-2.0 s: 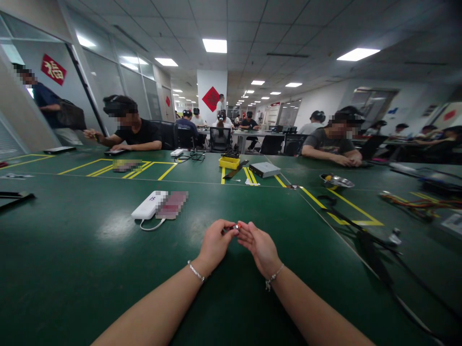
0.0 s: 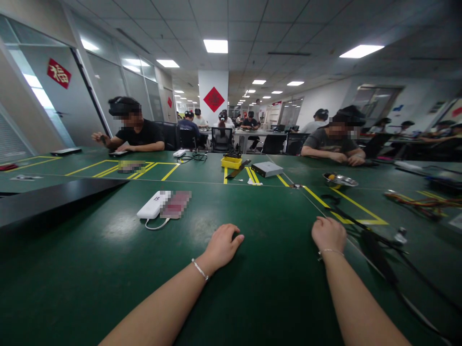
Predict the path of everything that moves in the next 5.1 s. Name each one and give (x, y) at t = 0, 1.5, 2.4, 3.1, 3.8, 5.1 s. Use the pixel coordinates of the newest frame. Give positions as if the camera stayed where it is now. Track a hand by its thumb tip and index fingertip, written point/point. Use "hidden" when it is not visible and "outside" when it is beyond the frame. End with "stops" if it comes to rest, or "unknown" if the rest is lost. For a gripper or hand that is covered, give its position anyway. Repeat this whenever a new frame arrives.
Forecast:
small red-orange plastic cap: hidden hidden (320, 234) (289, 233) (248, 232) (248, 229)
left hand: (242, 236)/(242, 234) (241, 246)/(243, 233) (238, 229)/(241, 229) (238, 231)/(239, 223) (241, 235)/(241, 228) (241, 232)/(240, 227)
right hand: (317, 221)/(314, 219) (312, 226)/(308, 224) (263, 229)/(259, 214) (309, 232)/(305, 231) (249, 229)/(249, 228) (250, 232)/(248, 226)

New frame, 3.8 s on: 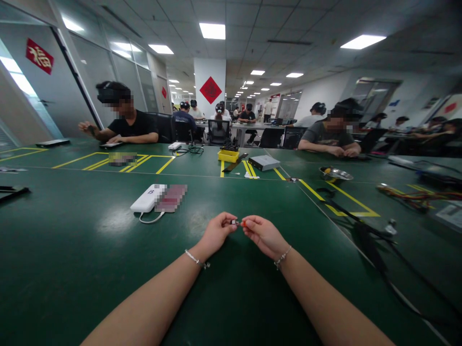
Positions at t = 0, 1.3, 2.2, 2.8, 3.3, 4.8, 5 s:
right hand: (245, 222)/(244, 221) (246, 224)/(244, 219) (244, 220)/(246, 225) (243, 218)/(241, 222) (245, 218)/(241, 223) (238, 225)/(237, 226) (261, 212)/(259, 214)

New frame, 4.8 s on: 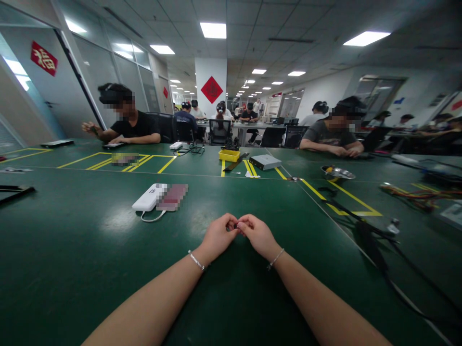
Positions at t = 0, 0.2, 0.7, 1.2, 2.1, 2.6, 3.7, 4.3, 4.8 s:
small black and silver electronic component: (235, 226) hidden hidden hidden hidden hidden hidden hidden (225, 218)
left hand: (237, 230)/(238, 225) (235, 228)/(236, 219) (232, 232)/(234, 228) (232, 232)/(233, 228) (232, 232)/(233, 228) (232, 232)/(234, 228) (237, 228)/(237, 219) (226, 213)/(230, 214) (229, 222)/(228, 213)
right hand: (238, 224)/(237, 224) (262, 211)/(259, 213) (315, 222)/(312, 223) (313, 216)/(308, 214) (308, 223)/(305, 214) (310, 222)/(304, 216) (263, 216)/(255, 209) (297, 214)/(303, 205) (311, 224)/(307, 223)

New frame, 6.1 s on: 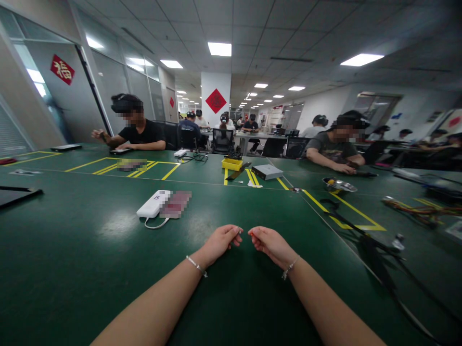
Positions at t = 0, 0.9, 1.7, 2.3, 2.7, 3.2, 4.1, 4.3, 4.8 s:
left hand: (239, 229)/(244, 233) (242, 240)/(240, 236) (239, 227)/(243, 238) (244, 245)/(239, 237) (242, 234)/(243, 238) (235, 226)/(243, 232) (241, 237)/(238, 231) stops

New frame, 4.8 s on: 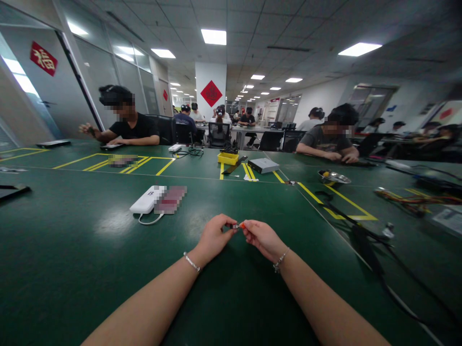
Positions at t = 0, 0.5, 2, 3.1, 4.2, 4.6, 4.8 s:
small red-orange plastic cap: (242, 226) hidden hidden hidden (318, 229) stops
right hand: (244, 222)/(243, 229) (242, 221)/(243, 235) (239, 224)/(234, 223) (314, 219)/(311, 219) (245, 233)/(238, 225) (319, 231)/(312, 222) (315, 229)/(309, 224)

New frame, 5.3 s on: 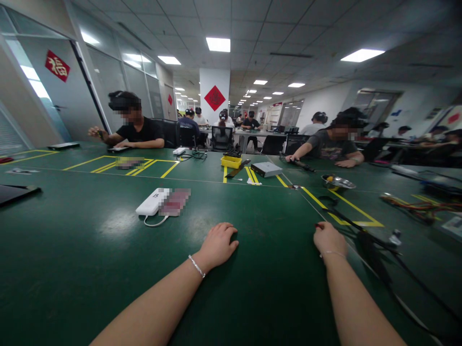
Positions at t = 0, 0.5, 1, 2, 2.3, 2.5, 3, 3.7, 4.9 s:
small red-orange plastic cap: (323, 234) (323, 234) (323, 234) hidden hidden hidden (250, 236) (248, 230) (249, 232)
left hand: (237, 242)/(238, 232) (237, 241)/(238, 232) (242, 232)/(244, 231) (236, 238)/(239, 231) (235, 232)/(234, 225) (235, 231)/(236, 224) (240, 230)/(240, 229) (241, 234)/(239, 227) (241, 234)/(241, 230)
right hand: (318, 227)/(317, 226) (306, 220)/(304, 217) (245, 235)/(241, 228) (316, 233)/(317, 228) (308, 229)/(306, 229) (277, 223)/(277, 223) (248, 229)/(249, 233) (249, 229)/(247, 227) (248, 224)/(246, 233)

